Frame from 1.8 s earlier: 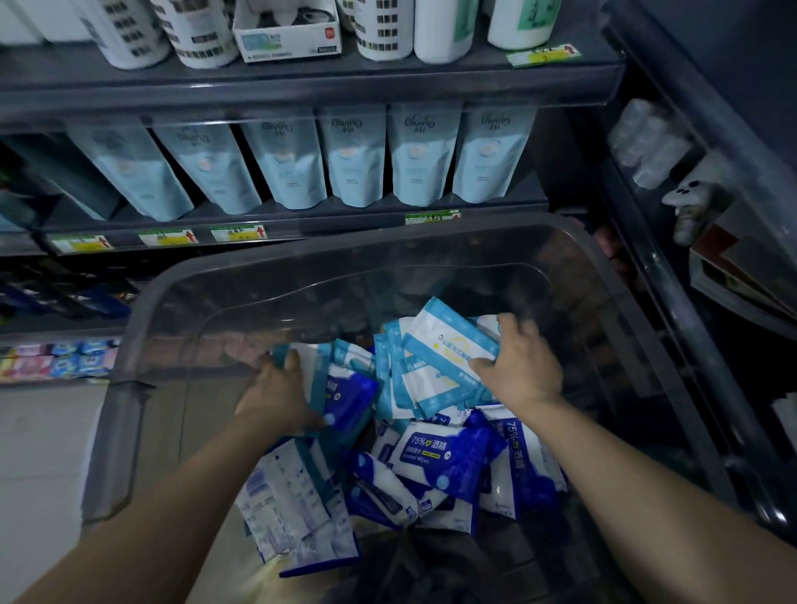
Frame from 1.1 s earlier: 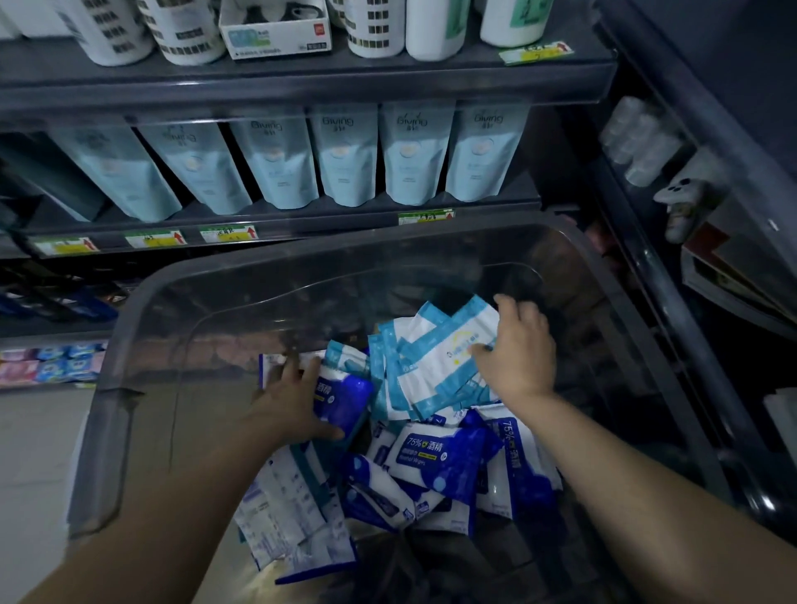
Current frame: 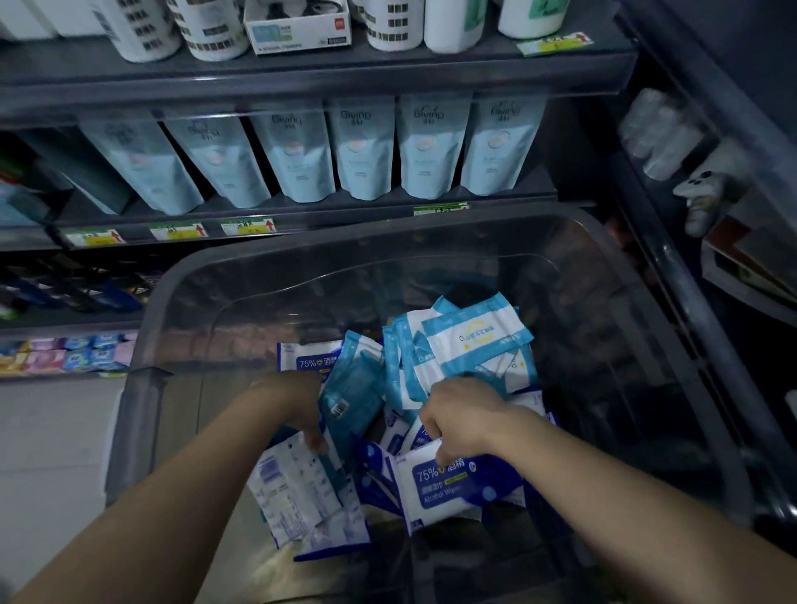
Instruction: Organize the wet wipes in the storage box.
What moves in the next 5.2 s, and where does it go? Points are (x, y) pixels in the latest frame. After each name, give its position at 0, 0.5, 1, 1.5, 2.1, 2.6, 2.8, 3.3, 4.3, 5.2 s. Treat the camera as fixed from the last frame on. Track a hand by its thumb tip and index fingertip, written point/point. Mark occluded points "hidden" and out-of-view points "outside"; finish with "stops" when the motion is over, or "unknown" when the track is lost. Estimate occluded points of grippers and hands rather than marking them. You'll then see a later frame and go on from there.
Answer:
dark blue alcohol wipes pack: (451, 482) (450, 453) (451, 450) (451, 450) (451, 450) hidden hidden hidden hidden hidden
white-backed alcohol wipes pack: (294, 483) (305, 470) (351, 404) (399, 344) (427, 348) (443, 493) (443, 490) (423, 454) (476, 468) (460, 460)
small bunch of light blue wipes packs: hidden hidden (403, 447) (397, 391) (343, 371) (403, 324) (486, 312) (474, 331) (487, 357) (488, 367)
left hand: (323, 453)/(318, 403) (313, 425)/(308, 407) (348, 345)/(350, 340) (382, 340)/(387, 343) (347, 340)/(341, 338) (404, 317)/(398, 301) (470, 330)/(476, 294) (450, 363)/(443, 308) (430, 317)/(434, 321) (362, 417)/(336, 394)
right hand: (434, 464)/(437, 435) (390, 418)/(401, 412) (364, 404)/(367, 371) (424, 327)/(425, 329) (438, 362)/(445, 345) (438, 493)/(448, 473) (450, 483)/(453, 465) (463, 490)/(442, 434) (489, 459)/(496, 430) (379, 387)/(385, 371)

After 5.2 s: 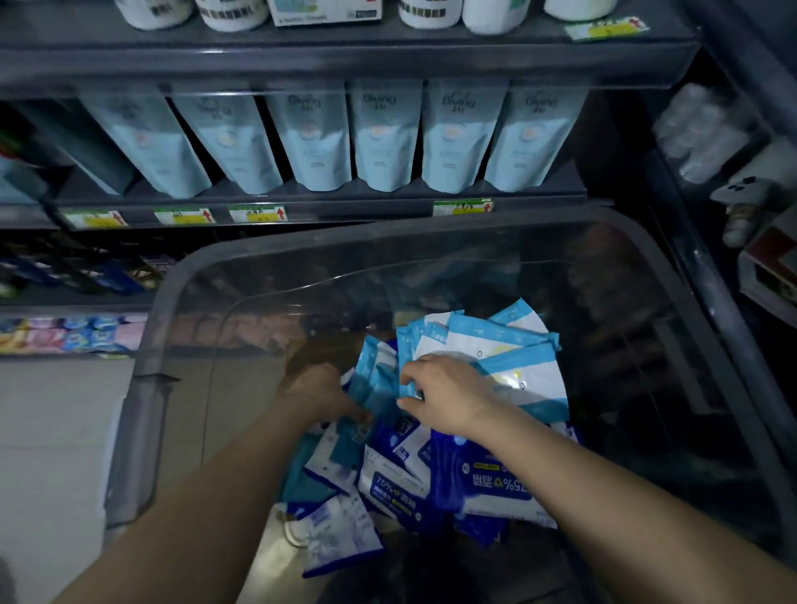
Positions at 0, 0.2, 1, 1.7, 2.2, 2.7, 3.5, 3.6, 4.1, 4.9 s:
dark blue alcohol wipes pack: hidden (349, 377) (270, 366) (244, 345) (303, 341) (410, 394) (450, 505) stops
dark blue alcohol wipes pack: hidden hidden hidden hidden (355, 366) (496, 414) hidden hidden hidden (563, 456)
light blue wipes pack: (371, 386) (365, 395) (364, 383) (345, 360) hidden hidden hidden hidden hidden hidden
dark blue alcohol wipes pack: hidden hidden hidden hidden hidden hidden hidden (387, 346) (391, 354) (427, 445)
left hand: (373, 422)/(346, 395) (367, 394)/(349, 374) (283, 361)/(269, 328) (275, 327)/(249, 302) (316, 320)/(308, 305) (424, 368)/(432, 364) (381, 410)/(390, 350) (361, 403)/(365, 346) (376, 367)/(381, 341) (376, 435)/(383, 418)
right hand: (394, 394)/(400, 376) (368, 358)/(387, 374) (359, 370)/(356, 348) (360, 326)/(340, 308) (358, 300)/(329, 321) (471, 367)/(464, 358) (436, 405)/(419, 354) (435, 402)/(418, 353) (434, 403)/(415, 350) (404, 363)/(399, 379)

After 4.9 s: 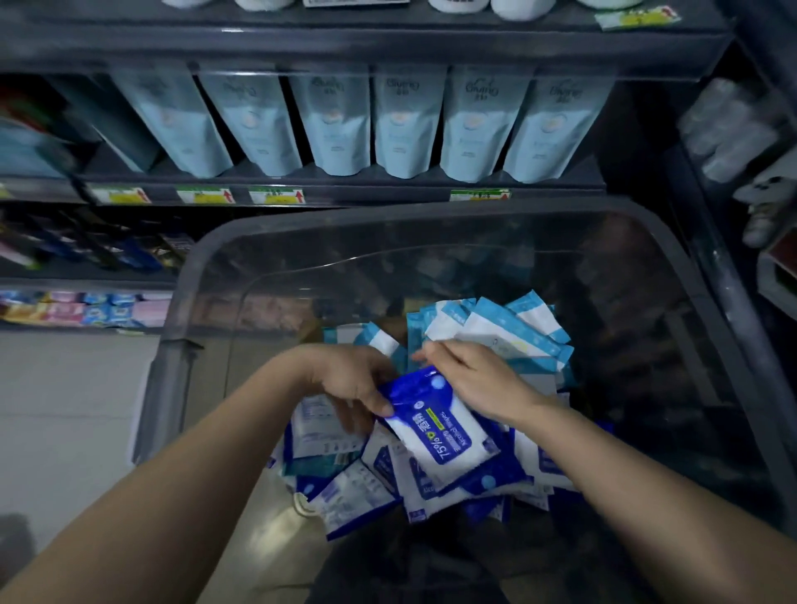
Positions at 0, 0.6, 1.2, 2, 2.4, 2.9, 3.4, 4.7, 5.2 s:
dark blue alcohol wipes pack: (436, 426) (404, 461) hidden hidden hidden hidden hidden hidden hidden
dark blue and white alcohol wipes pack: (324, 427) (358, 396) (385, 482) (388, 472) (388, 472) (388, 472) (388, 472) hidden hidden
dark blue alcohol wipes pack: hidden hidden hidden (339, 431) (339, 431) (346, 456) (373, 395) (396, 477) (424, 498)
light blue and white wipes pack: (314, 466) (314, 466) (324, 452) (341, 404) (328, 305) (371, 364) (375, 350) stops
left hand: (386, 414)/(392, 399) (329, 404)/(343, 378) (323, 437)/(322, 406) (329, 397)/(317, 359) (309, 316)/(299, 296) (319, 404)/(309, 360) (340, 334)/(340, 333) (350, 388)/(350, 394) (396, 462)/(357, 437)
right hand: (417, 345)/(411, 362) (424, 436)/(420, 389) (402, 460)/(421, 463) (406, 448)/(410, 451) (405, 444)/(409, 449) (409, 451)/(416, 453) (388, 404)/(401, 388) (407, 475)/(393, 453) (394, 504)/(391, 478)

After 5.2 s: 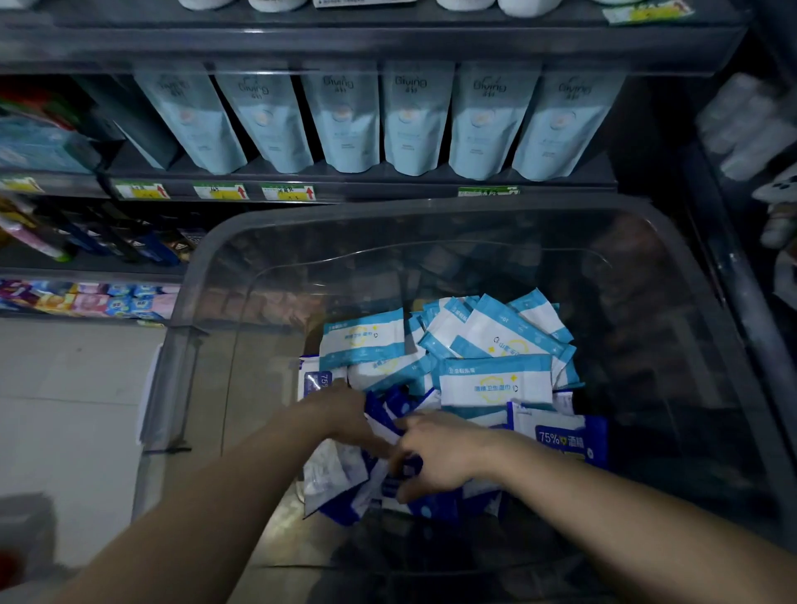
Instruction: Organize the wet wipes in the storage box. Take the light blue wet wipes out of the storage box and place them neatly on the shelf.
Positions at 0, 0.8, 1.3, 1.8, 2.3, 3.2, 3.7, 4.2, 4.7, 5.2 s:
light blue and white wipes pack: (362, 338) (362, 338) (362, 338) (362, 338) (362, 338) (391, 333) (393, 368) (411, 354) (518, 394) hidden
stack of light blue wipes packs: (511, 336) (511, 336) (498, 329) (513, 344) (525, 369) (532, 296) (501, 318) (497, 317) (647, 351) hidden
left hand: (396, 453)/(360, 428) (373, 430)/(394, 396) (399, 427)/(403, 425) (465, 352)/(472, 330) (445, 348)/(446, 293) (362, 349)/(347, 317) (378, 392)/(353, 326) (370, 350)/(377, 330) (484, 347)/(490, 336) outside
right hand: (391, 493)/(390, 469) (428, 419)/(417, 406) (473, 384)/(488, 351) (522, 334)/(521, 326) (522, 388)/(538, 360) (535, 315)/(548, 300) (503, 328)/(508, 302) (496, 327)/(502, 300) (626, 337)/(627, 317) outside

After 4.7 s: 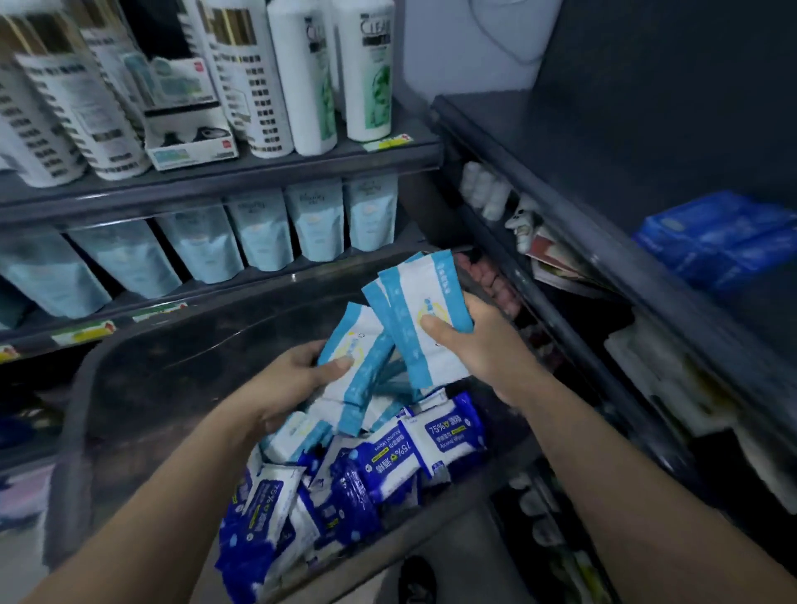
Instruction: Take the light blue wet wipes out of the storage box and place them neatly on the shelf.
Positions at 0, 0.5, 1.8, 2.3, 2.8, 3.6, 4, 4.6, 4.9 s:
light blue and white wipes pack: (352, 361) (616, 399) outside outside outside outside outside hidden hidden
stack of light blue wipes packs: (426, 318) outside hidden outside outside hidden hidden hidden hidden
left hand: (351, 362)/(355, 355) (584, 389)/(597, 375) outside outside outside outside outside (410, 574)/(415, 505) (285, 489)/(299, 456)
right hand: (423, 318)/(422, 307) (787, 473)/outside outside outside outside outside outside (556, 563)/(542, 489) (422, 459)/(415, 408)

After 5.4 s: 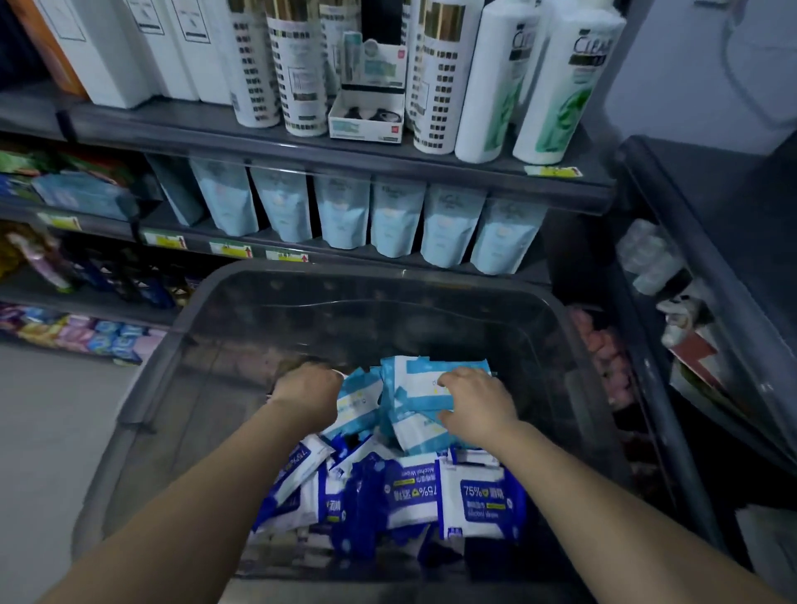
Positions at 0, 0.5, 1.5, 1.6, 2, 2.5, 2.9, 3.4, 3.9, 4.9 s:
stack of light blue wipes packs: (438, 384) (424, 380) (466, 362) (478, 365) (482, 358) (480, 348) (481, 352) (473, 353) (469, 357) outside
light blue and white wipes pack: (421, 430) (421, 430) (421, 430) (442, 407) (429, 414) (418, 408) (402, 422) (420, 426) (413, 407) outside
left hand: (320, 393)/(333, 386) (345, 413)/(339, 393) (419, 348)/(428, 347) (418, 375)/(439, 367) (436, 394)/(425, 377) (418, 396)/(416, 352) (406, 410)/(449, 379) (427, 417)/(412, 393) (427, 398)/(412, 382) outside
right hand: (437, 408)/(439, 378) (422, 398)/(441, 364) (473, 368)/(483, 346) (496, 373)/(503, 349) (489, 366)/(506, 348) (485, 357)/(504, 343) (487, 363)/(505, 347) (476, 362)/(495, 346) (470, 362)/(483, 342) unknown

